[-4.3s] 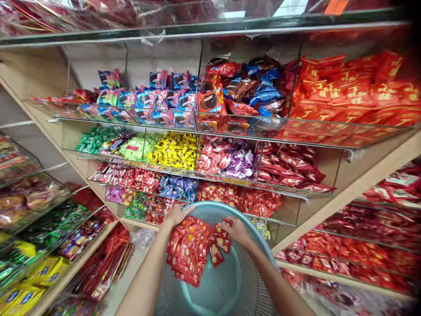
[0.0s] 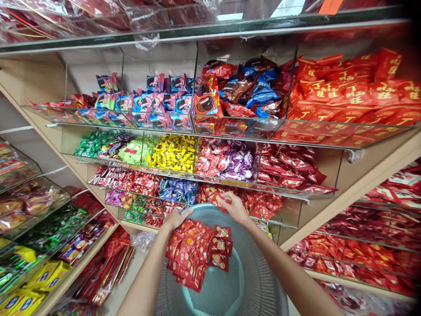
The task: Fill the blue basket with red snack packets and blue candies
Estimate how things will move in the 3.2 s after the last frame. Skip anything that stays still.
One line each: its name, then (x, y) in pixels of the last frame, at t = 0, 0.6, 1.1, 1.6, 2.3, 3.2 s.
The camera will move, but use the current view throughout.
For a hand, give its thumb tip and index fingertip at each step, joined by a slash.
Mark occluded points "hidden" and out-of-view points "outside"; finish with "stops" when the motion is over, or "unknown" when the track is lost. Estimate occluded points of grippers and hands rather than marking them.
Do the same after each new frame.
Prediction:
red snack packet: (223, 204) (220, 234) stops
right hand: (220, 201)/(220, 198) (221, 230)/(221, 230) (225, 208)/(227, 209) (233, 198)/(229, 196) (231, 203)/(228, 190) (220, 261)/(212, 246)

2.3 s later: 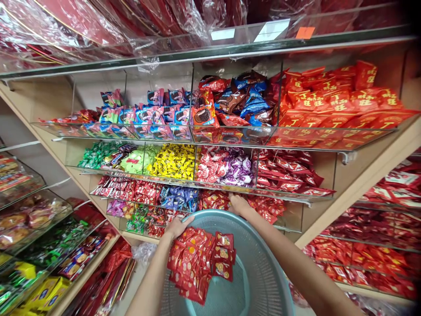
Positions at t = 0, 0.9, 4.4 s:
right hand: (233, 209)/(230, 196) (225, 269)/(216, 255) unknown

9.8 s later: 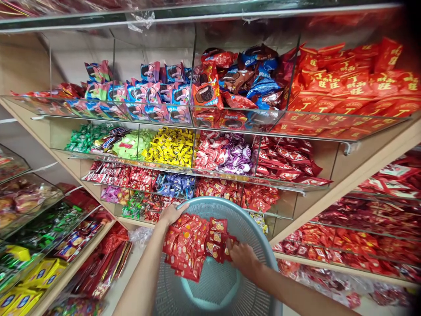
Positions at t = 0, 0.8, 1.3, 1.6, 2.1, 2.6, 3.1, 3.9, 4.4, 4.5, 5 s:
red snack packet: hidden hidden hidden hidden hidden (210, 189) (212, 212) (218, 227) stops
right hand: (233, 255)/(229, 244) (232, 253)/(228, 240) (223, 247)/(226, 231) (211, 194)/(214, 194) (208, 188)/(209, 193) (207, 187)/(209, 192) (221, 209)/(223, 213) (221, 228)/(227, 232) (215, 189)/(213, 184) (213, 188)/(212, 184) (214, 186)/(213, 188)

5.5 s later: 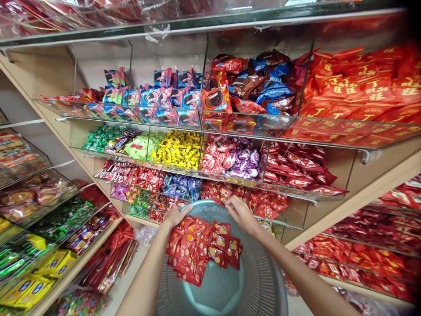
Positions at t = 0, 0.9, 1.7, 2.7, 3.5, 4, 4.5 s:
red snack packet: (225, 201) (222, 227) (221, 226) hidden hidden hidden hidden
right hand: (228, 205)/(226, 208) (229, 230)/(229, 234) (221, 195)/(224, 189) (229, 233)/(233, 221) (227, 191)/(229, 188) unknown

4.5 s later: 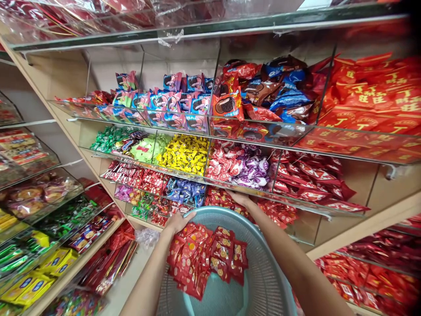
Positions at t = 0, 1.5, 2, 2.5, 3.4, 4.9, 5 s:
red snack packet: hidden (227, 209) (220, 255) (217, 265) (217, 257) hidden hidden
right hand: (227, 190)/(230, 187) (227, 217)/(225, 202) (223, 272)/(217, 250) (217, 282)/(216, 266) (218, 263)/(218, 247) (242, 202)/(236, 189) (241, 201)/(236, 189)

